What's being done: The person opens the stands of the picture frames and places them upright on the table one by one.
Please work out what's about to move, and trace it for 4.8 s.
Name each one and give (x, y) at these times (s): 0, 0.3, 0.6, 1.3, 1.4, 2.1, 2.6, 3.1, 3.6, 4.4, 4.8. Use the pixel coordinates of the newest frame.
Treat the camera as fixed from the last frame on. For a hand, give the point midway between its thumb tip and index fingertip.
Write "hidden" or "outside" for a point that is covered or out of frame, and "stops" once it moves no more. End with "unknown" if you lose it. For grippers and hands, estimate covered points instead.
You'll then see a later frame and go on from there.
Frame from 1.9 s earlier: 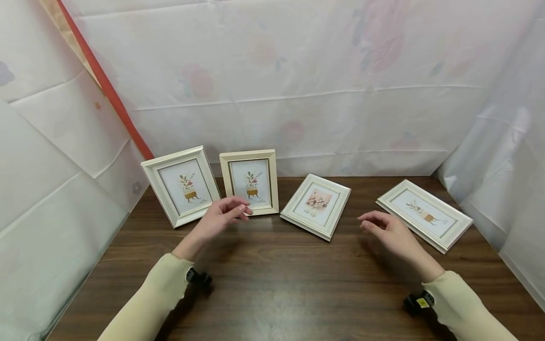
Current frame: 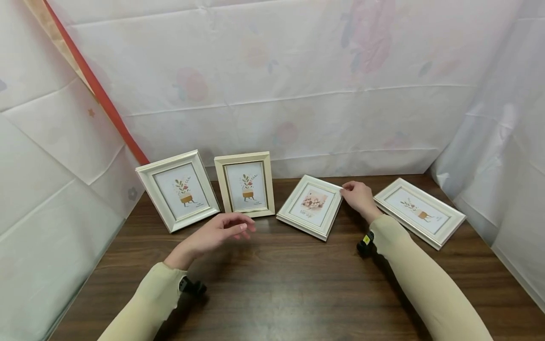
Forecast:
white picture frame with pink flower photo: (311, 207) (311, 207) (311, 207) (311, 204) (311, 203) (311, 202) (312, 201) (313, 201) (321, 200) (324, 212) (324, 214)
left hand: (243, 228) (244, 229) (245, 231) (247, 235) (246, 236) (229, 240) (219, 234) (220, 234) (222, 233) (235, 223) (242, 226)
right hand: (336, 188) (335, 190) (335, 190) (337, 187) (337, 185) (338, 178) (336, 176) (337, 174) (345, 172) stops

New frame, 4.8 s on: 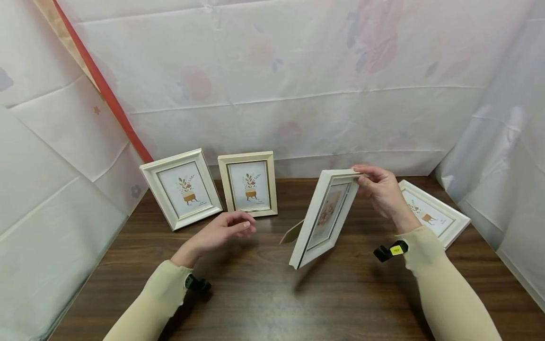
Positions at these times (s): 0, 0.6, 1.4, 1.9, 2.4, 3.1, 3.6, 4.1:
white picture frame with pink flower photo: (327, 215) (348, 235) (344, 246) (342, 245) (342, 245) (354, 249) (355, 249) (345, 241)
left hand: (245, 225) (249, 228) (283, 249) (300, 274) (298, 277) (289, 259) (287, 260) (275, 249)
right hand: (351, 173) (356, 176) (343, 183) (342, 183) (346, 182) (346, 187) (348, 187) (350, 182)

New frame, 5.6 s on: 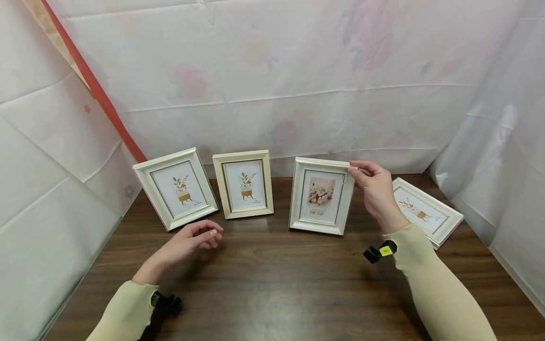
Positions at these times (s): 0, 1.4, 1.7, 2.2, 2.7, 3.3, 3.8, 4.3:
left hand: (210, 233) (245, 243) (261, 250) (266, 256) (265, 255) (242, 241) (238, 241) (236, 242)
right hand: (342, 165) (342, 174) (355, 183) (392, 179) (400, 178) (403, 187) (403, 182) (412, 173)

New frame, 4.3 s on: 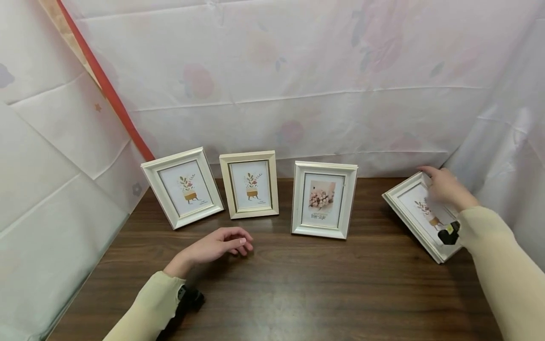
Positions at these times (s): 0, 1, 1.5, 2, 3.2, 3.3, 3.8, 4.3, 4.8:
white picture frame with vase drawing: (430, 216) (421, 218) (399, 215) (399, 231) (394, 245) (392, 246) (378, 247) (374, 250) (371, 253)
left hand: (241, 242) (240, 242) (243, 241) (247, 243) (277, 253) (284, 255) (324, 281) (335, 292) (325, 286)
right hand: (421, 177) (423, 177) (415, 178) (409, 184) (398, 191) (395, 191) (388, 194) unknown

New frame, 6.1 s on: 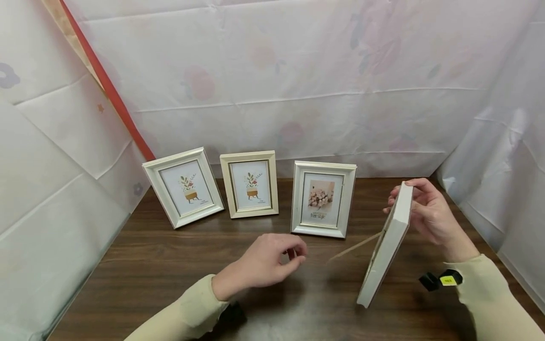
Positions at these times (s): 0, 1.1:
white picture frame with vase drawing: (387, 243) (410, 199)
left hand: (298, 259) (262, 236)
right hand: (400, 194) (444, 177)

